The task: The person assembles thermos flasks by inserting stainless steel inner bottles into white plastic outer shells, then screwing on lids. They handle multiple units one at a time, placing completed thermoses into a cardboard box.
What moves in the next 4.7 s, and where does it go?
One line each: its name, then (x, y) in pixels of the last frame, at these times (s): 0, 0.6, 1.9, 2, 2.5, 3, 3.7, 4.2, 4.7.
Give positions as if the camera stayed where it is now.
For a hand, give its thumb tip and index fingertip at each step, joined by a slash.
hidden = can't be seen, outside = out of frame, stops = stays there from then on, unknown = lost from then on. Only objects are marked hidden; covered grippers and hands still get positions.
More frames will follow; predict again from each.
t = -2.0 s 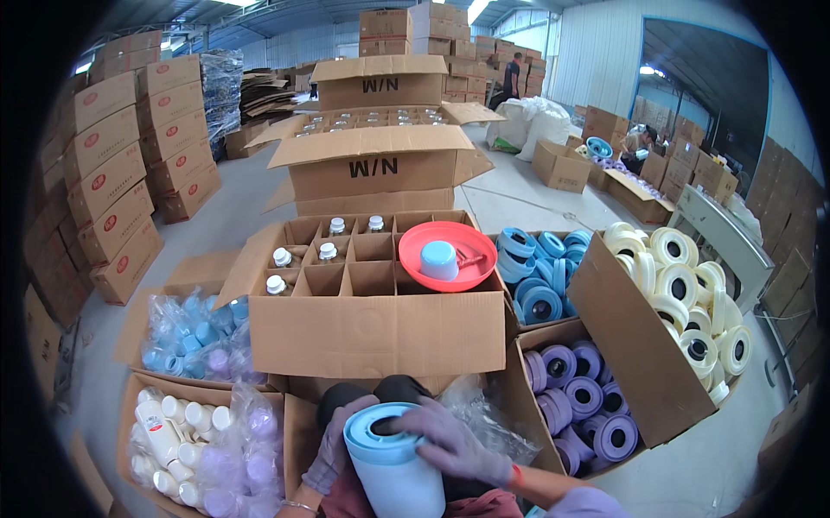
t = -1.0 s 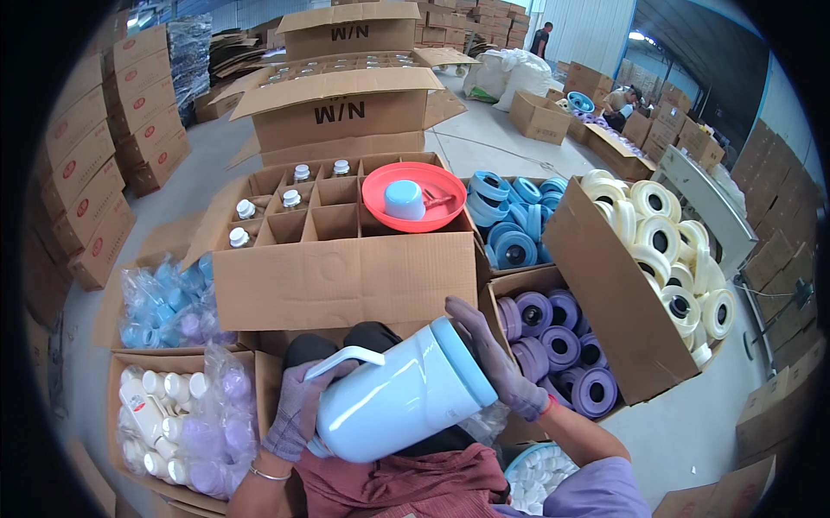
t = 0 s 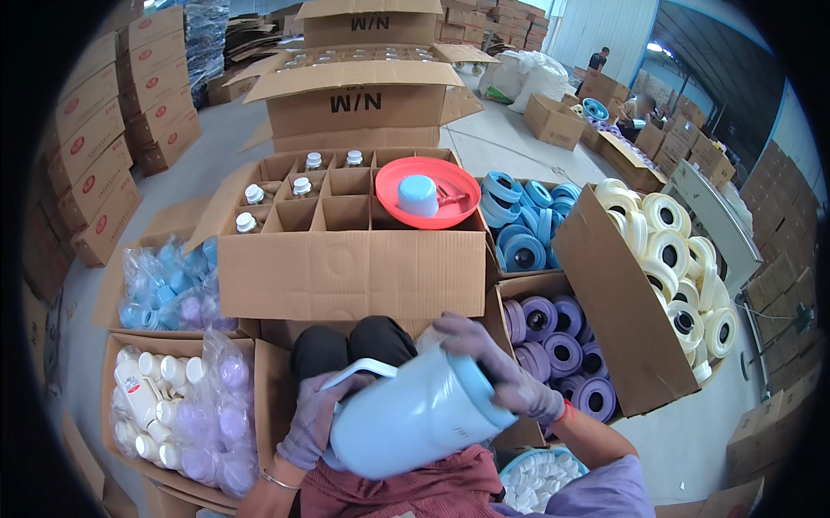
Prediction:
light blue thermos flask: (409, 417) (406, 409) (306, 379) (329, 390) (394, 439) (386, 446) (332, 408) (285, 333) (377, 407)
blue thermos base ring: (480, 386) (462, 370) (253, 312) (301, 332) (422, 404) (410, 414) (287, 344) (223, 341) (368, 489)
light blue cup lid: (418, 194) (418, 194) (418, 194) (418, 194) (418, 194) (418, 194) (418, 194) (378, 236) (372, 314)
red-handled tightening tool: (453, 198) (453, 198) (453, 200) (449, 203) (454, 313) (438, 410) (462, 185) (454, 194) (454, 194)
left hand: (359, 387)/(372, 383) (353, 393)/(364, 390) (264, 389)/(277, 384) (272, 387)/(287, 384) (353, 406)/(368, 395) (352, 418)/(366, 405) (291, 437)/(292, 440) (288, 376)/(284, 386) (330, 400)/(340, 373)
right hand: (472, 369)/(451, 327) (469, 375)/(440, 331) (453, 201)/(448, 192) (454, 208)/(446, 202) (450, 332)/(437, 314) (440, 412)/(409, 396) (465, 186)/(469, 178) (381, 256)/(389, 197) (355, 297)/(351, 312)

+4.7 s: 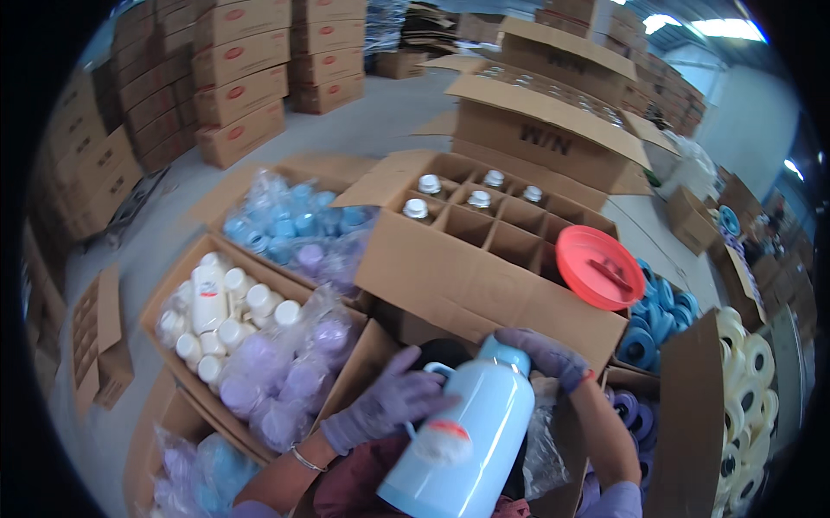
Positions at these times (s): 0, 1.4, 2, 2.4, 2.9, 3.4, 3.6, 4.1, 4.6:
light blue thermos flask: (464, 438) (454, 450) (455, 461) (438, 455) (332, 482) (182, 454) (193, 452) (136, 482) (136, 482)
light blue cup lid: (506, 355) (478, 385) (482, 391) (457, 379) (267, 433) (148, 468) (179, 436) stops
clear plastic bag: hidden (615, 341) (484, 399) (427, 441) (286, 483) (179, 457) (188, 447) (132, 479) (132, 479)
left hand: (428, 415)/(454, 397) (491, 320)/(502, 310) (396, 441)/(400, 420) (358, 483)/(367, 468) (293, 487)/(306, 479) (192, 484)/(188, 475) (209, 470)/(203, 467) (339, 422)/(322, 407) (342, 440)/(331, 431)
right hand: (499, 333)/(483, 342) (532, 375)/(522, 367) (449, 506)/(487, 459) (495, 452)/(524, 409) outside/(425, 471) (380, 479)/(358, 457) (374, 477)/(351, 457) (363, 377)/(361, 356) (354, 331)/(361, 316)

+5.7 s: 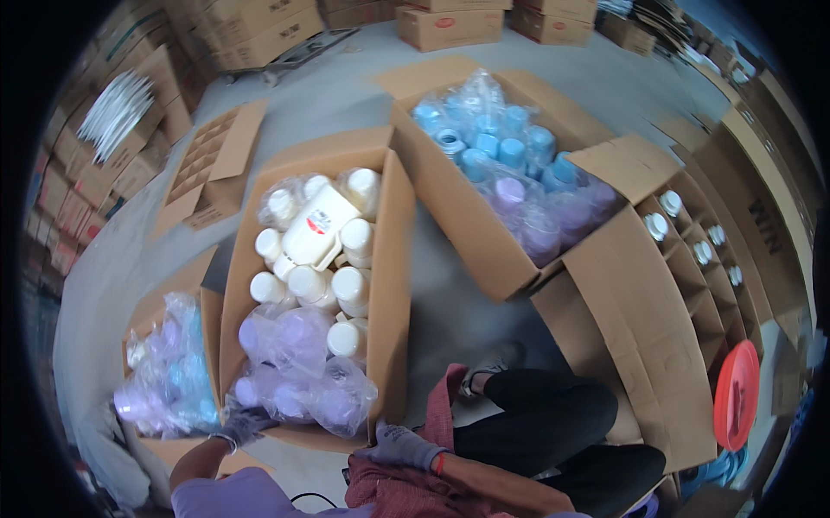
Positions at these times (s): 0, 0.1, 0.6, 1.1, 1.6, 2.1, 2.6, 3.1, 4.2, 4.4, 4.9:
cardboard box of white and purple thermos shells: (315, 295) (314, 301) (322, 308) (368, 311) (368, 337) (399, 297) (379, 327) (376, 341) (418, 315) stops
white thermos shell with red label: (319, 227) (319, 227) (319, 227) (319, 227) (319, 227) (319, 227) (319, 227) (319, 227) (646, 436) (587, 490) (624, 451)
silver inner bottle with white stopper: (655, 228) (655, 228) (655, 228) (655, 228) (655, 228) (655, 228) (655, 228) (655, 228) (655, 228) (655, 228) (634, 223)
white cup lid: (287, 267) (287, 267) (287, 267) (287, 267) (287, 267) (287, 267) (287, 267) (287, 267) (535, 465) hidden hidden
left hand: (266, 436)/(277, 422) (260, 434)/(268, 419) (258, 414)/(250, 409) (248, 385)/(250, 386) (226, 380)/(209, 373) (351, 229)/(340, 223) (315, 252)/(310, 247) (348, 241)/(341, 231) (530, 422)/(547, 385) (575, 429)/(605, 397) (596, 370)/(598, 383)
right hand: (359, 451)/(383, 423) (365, 450)/(386, 436) (396, 316)/(386, 305) (412, 387)/(417, 386) (500, 271)/(517, 231) (525, 273)/(548, 236) (564, 323)/(576, 290) (543, 312)/(555, 304) (728, 396)/(701, 414) (627, 436)/(615, 445) (627, 226)/(634, 208)

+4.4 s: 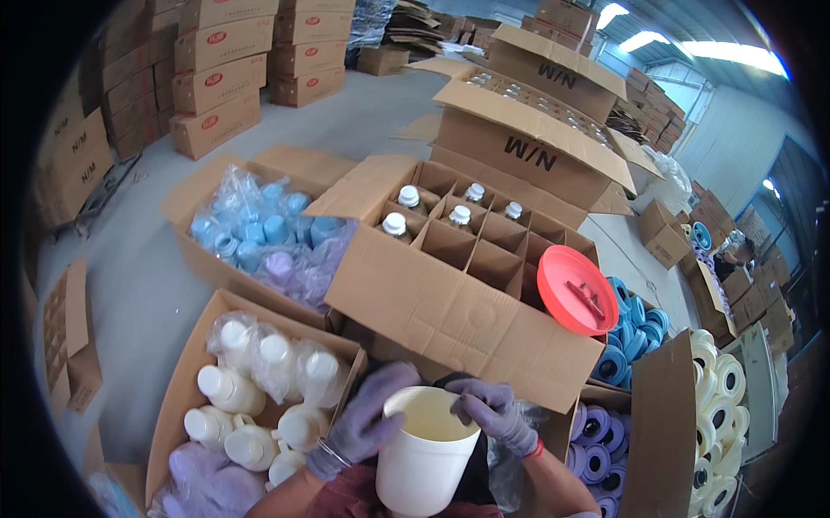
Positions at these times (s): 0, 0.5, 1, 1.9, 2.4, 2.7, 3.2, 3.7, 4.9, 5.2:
white thermos shell with red label: (424, 453) (447, 405) (444, 412) (371, 455) (369, 435) (373, 432) (388, 432) (416, 415) (444, 458) (439, 468)
silver inner bottle with white stopper: (394, 228) (387, 231) (417, 221) hidden hidden hidden (427, 413) (472, 397) (441, 425) (449, 436)
white cup lid: hidden hidden hidden hidden (557, 353) (572, 328) (586, 303) stops
cream thermos base ring with black center: hidden hidden hidden hidden hidden hidden hidden hidden (721, 433) (601, 394)
left hand: (402, 415)/(409, 378) (398, 363)/(416, 371) (341, 219)/(396, 221) (335, 446)/(321, 413) (385, 456)/(369, 415) (377, 452)/(360, 409) (400, 436)/(396, 398) (422, 433)/(417, 405) (434, 439)/(446, 417) (524, 380)/(523, 351)
right hand: (466, 392)/(465, 405) (380, 238)/(382, 220) (462, 225)/(479, 184) (464, 500)/(489, 455) (535, 388)/(565, 321) (547, 301)/(566, 274) (425, 464)/(424, 382) (448, 426)/(478, 359) (735, 437)/(744, 430) (633, 393)/(654, 365)

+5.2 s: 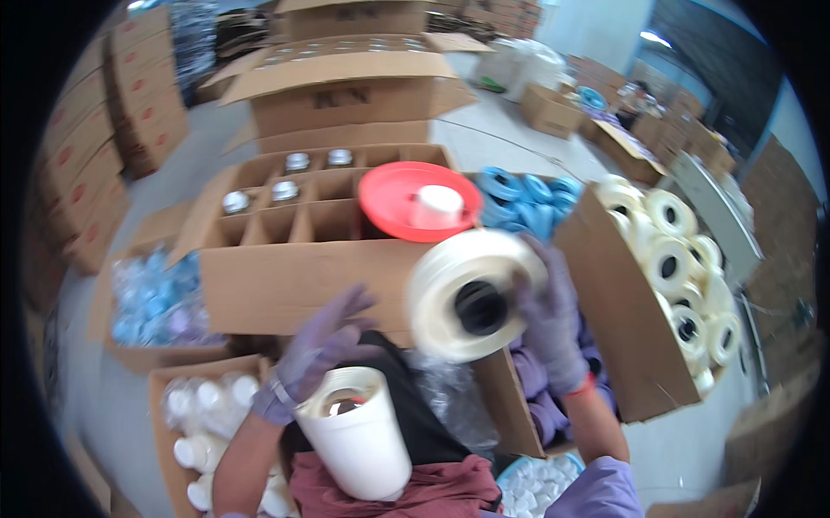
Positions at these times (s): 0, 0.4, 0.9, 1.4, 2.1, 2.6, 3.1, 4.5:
white thermos shell with red label: (357, 434) (357, 434) (357, 434) (360, 443) (373, 461) (395, 474) (410, 426) (383, 455)
cream thermos base ring with black center: (475, 297) (292, 304) (312, 308) (341, 384) (376, 431) (449, 445) (486, 408) (394, 408)
left hand: (348, 325)/(363, 291) (277, 343)/(288, 309) (317, 359)/(289, 304) (330, 434)/(340, 384) (367, 399)/(369, 379) (344, 471)/(352, 457) (363, 438)/(366, 423) (351, 453)/(330, 411)
right hand: (517, 279)/(527, 236) (310, 335)/(311, 278) (312, 342)/(316, 285) (362, 355)/(346, 353) (415, 480)/(381, 451) (456, 440)/(431, 407) (468, 376)/(453, 356) (339, 413)/(325, 401)

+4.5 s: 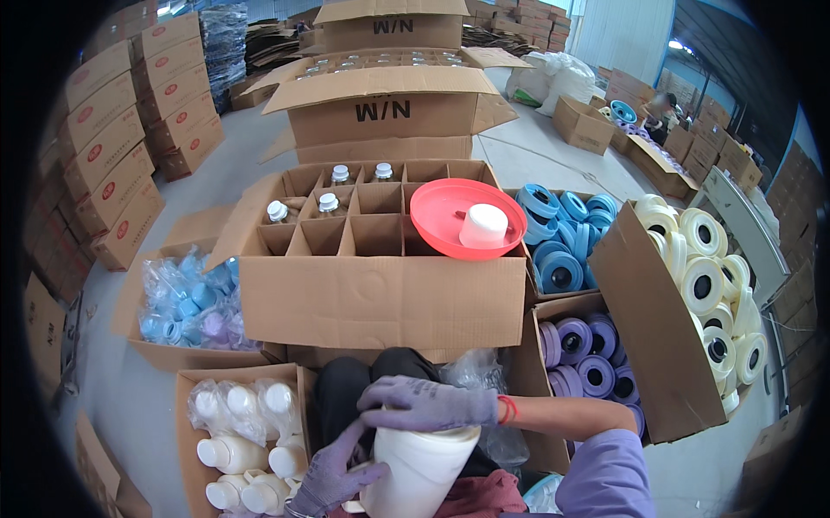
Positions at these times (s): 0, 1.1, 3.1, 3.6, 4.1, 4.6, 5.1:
red-handled tightening tool: hidden hidden (437, 450) outside (423, 334) (438, 280) (451, 235)
white thermos shell with red label: (418, 469) (324, 340) (403, 494) (401, 501) (382, 445) (392, 471) (392, 471)
white cup lid: (484, 227) (432, 369) hidden hidden outside (373, 396) (373, 396)
cream thermos base ring with black center: (434, 423) (265, 317) (456, 467) (451, 477) (440, 378) outside outside
left hand: (387, 467)/(366, 424) (300, 379)/(311, 399) (377, 434)/(392, 448) (377, 435)/(396, 440) (363, 466)/(362, 435) (272, 479)/(267, 460) (264, 440)/(258, 441)
right hand: (379, 427)/(364, 414) (410, 404)/(435, 371) (467, 464)/(449, 463) (438, 494)/(427, 483) (425, 339)/(422, 326) (502, 192)/(500, 188) (389, 287)/(376, 277)

